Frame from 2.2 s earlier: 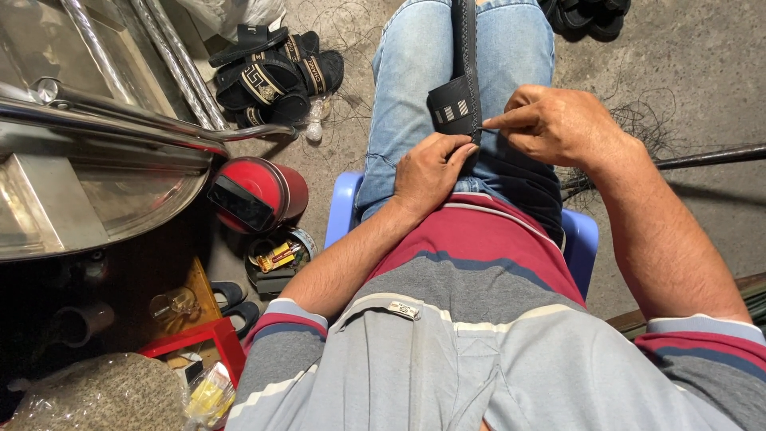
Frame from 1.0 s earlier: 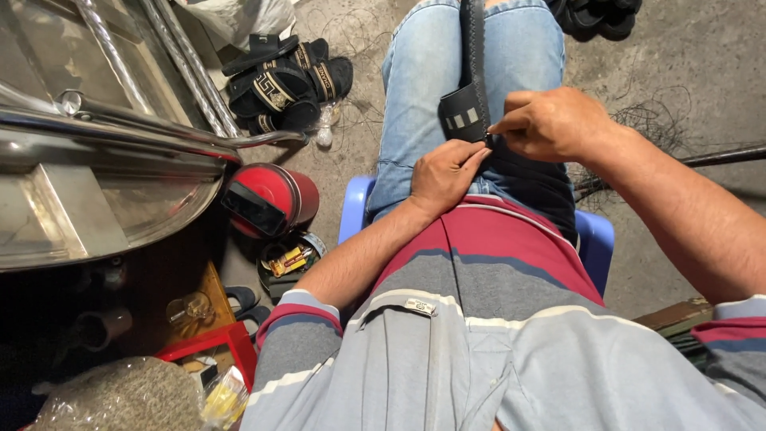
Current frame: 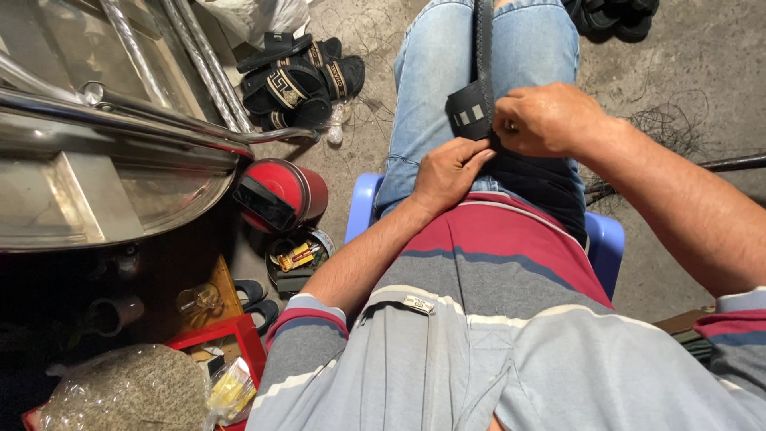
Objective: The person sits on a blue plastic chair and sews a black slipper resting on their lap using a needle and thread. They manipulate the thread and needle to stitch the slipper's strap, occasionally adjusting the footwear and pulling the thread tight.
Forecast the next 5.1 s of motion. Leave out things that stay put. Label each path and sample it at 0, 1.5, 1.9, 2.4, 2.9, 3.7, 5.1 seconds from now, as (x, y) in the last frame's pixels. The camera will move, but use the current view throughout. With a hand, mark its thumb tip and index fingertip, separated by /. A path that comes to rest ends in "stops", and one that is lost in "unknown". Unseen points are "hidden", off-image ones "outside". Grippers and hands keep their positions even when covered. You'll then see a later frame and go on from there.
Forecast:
black slipper with grey squares on strap: (476, 89) (496, 88) (507, 91) (509, 86) (511, 87) (500, 101) (504, 91)
wooden-handled sewing awl: (510, 125) (522, 108) (552, 118) (591, 131) (596, 114) (580, 160) (558, 114)
black thread strand: hidden hidden hidden hidden (544, 118) (501, 154) (514, 130)
left hand: (489, 151)/(490, 142) (495, 143)/(480, 141) (496, 149)/(531, 109) (513, 138)/(527, 103) (526, 130)/(530, 104) (490, 172)/(490, 123) (503, 161)/(492, 132)
right hand: (505, 137)/(506, 125) (532, 113)/(525, 126) (559, 139)/(544, 136) (555, 154)/(560, 104) (562, 113)/(566, 112) (541, 159)/(530, 152) (532, 126)/(530, 121)

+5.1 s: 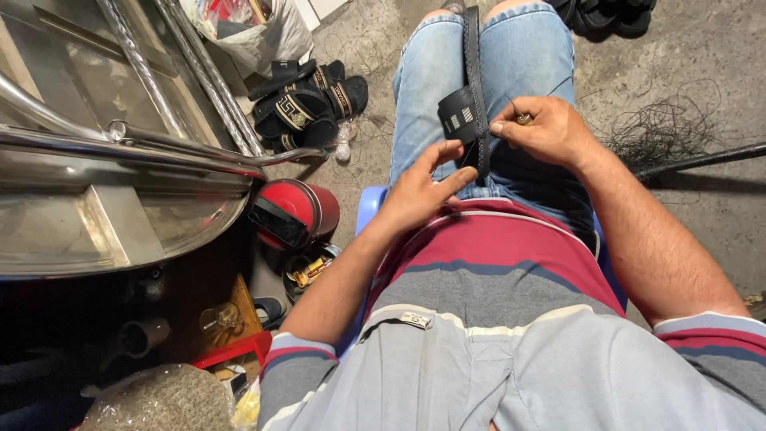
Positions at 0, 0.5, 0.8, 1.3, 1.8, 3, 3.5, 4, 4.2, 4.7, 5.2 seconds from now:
black slipper with grey squares on strap: (469, 101) (467, 105) (473, 112) (497, 105) (507, 14) (312, 80) stops
wooden-handled sewing awl: (523, 119) (525, 118) (525, 132) (514, 149) (556, 136) (556, 144) (538, 138) (529, 134) (533, 133) (527, 134) (525, 131)
black smartphone: (278, 220) (278, 220) (278, 220) (278, 220) (278, 220) (278, 220) (266, 210) (261, 207) (263, 208) (264, 213) (261, 205)
black thread strand: (481, 136) (477, 144) (477, 154) (366, 164) hidden hidden hidden hidden hidden hidden hidden
left hand: (469, 167)/(460, 141) (470, 159)/(460, 154) (471, 171)/(470, 158) (376, 180)/(389, 193) (360, 174)/(367, 176) (328, 194)/(313, 190) (289, 197)/(252, 214) (281, 195)/(249, 211) (291, 196)/(253, 219) (293, 203)/(262, 228) (301, 198)/(271, 204)
right hand: (500, 132)/(497, 127) (498, 129)/(496, 124) (498, 138)/(496, 130) (482, 169)/(503, 137) (526, 110)/(528, 72) (525, 139)/(526, 131) (510, 137)/(510, 131) (502, 135)/(502, 129) (506, 133)/(505, 128) (502, 135)/(502, 130) (497, 135)/(498, 128)

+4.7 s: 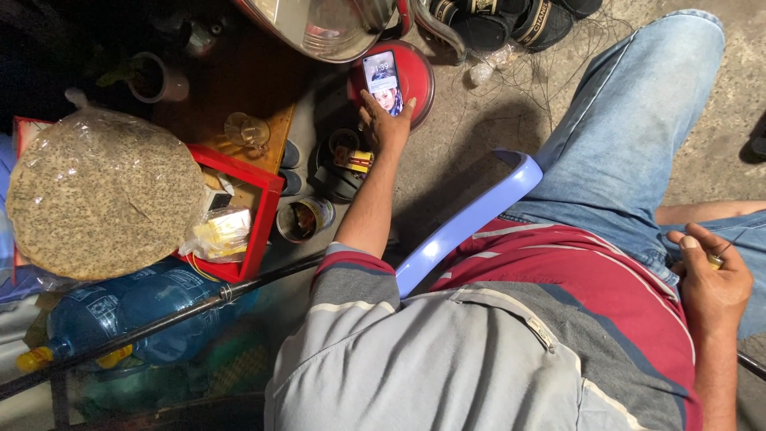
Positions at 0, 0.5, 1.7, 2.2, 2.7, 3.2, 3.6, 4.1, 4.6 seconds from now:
wooden-handled sewing awl: (715, 260) (719, 257) (710, 219) outside outside outside (755, 255) (667, 312) outside
black smartphone: (383, 84) (388, 75) (500, 77) stops
long black thread strand: hidden hidden hidden hidden hidden hidden hidden (670, 298) outside
left hand: (412, 99)/(359, 92) (424, 100)/(391, 79) (725, 207)/(700, 199) outside outside outside outside outside outside
right hand: (689, 237)/(689, 230) (689, 236)/(692, 227) (706, 211)/(707, 192) outside outside outside outside (666, 301)/(668, 301) outside

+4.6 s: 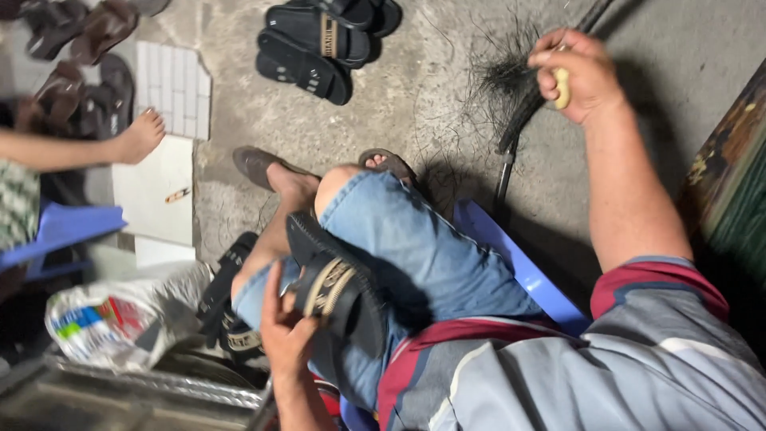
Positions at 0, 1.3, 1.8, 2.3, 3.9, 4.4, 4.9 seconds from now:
black slipper with gold Chanel strap: (335, 287) (330, 372) stops
wooden-handled sewing awl: (560, 86) (489, 223) hidden hidden hidden hidden hidden
long black thread strand: (527, 66) hidden hidden (340, 328) hidden (477, 317) hidden
left hand: (314, 318)/(279, 265) outside unknown
right hand: (534, 61)/(541, 50) (451, 261)/(437, 250) unknown

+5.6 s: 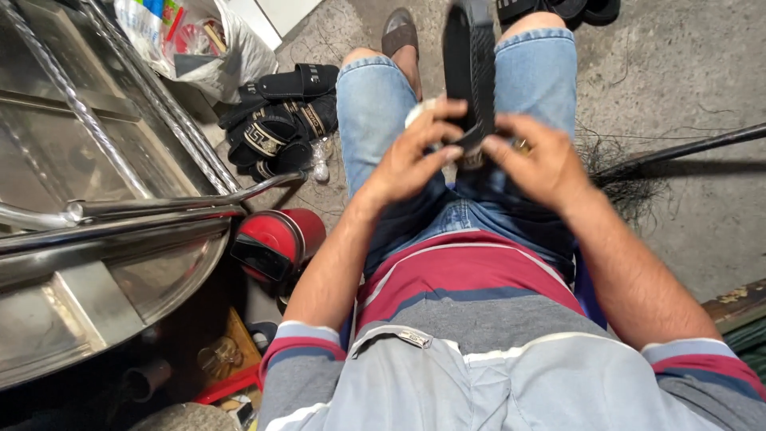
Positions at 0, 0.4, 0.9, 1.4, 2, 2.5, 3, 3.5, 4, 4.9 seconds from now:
black slipper with gold Chanel strap: (470, 90) (447, 119) (441, 111) (442, 111) (440, 102) (449, 105) (460, 127) stops
wooden-handled sewing awl: (522, 145) (496, 155) (490, 107) (489, 109) (496, 108) (487, 108) (528, 115) stops
long black thread strand: hidden hidden hidden hidden hidden hidden (466, 176) (488, 187) (461, 148) (475, 181)
left hand: (457, 151)/(462, 144) (456, 155)/(450, 119) (456, 142)/(453, 118) (457, 142)/(453, 118) (474, 141)/(472, 118) (478, 146)/(476, 118) (421, 175)/(429, 158) (478, 201)/(488, 177) (286, 150)/(259, 116) (444, 194)/(450, 190)
right hand: (489, 146)/(496, 121) (474, 156)/(479, 148) (501, 112)/(470, 101) (495, 113)/(467, 107) (495, 112)/(478, 106) (484, 110)/(481, 103) (509, 191)/(500, 177) (497, 191)/(497, 179) (630, 162)/(621, 154) (493, 171)/(491, 168)

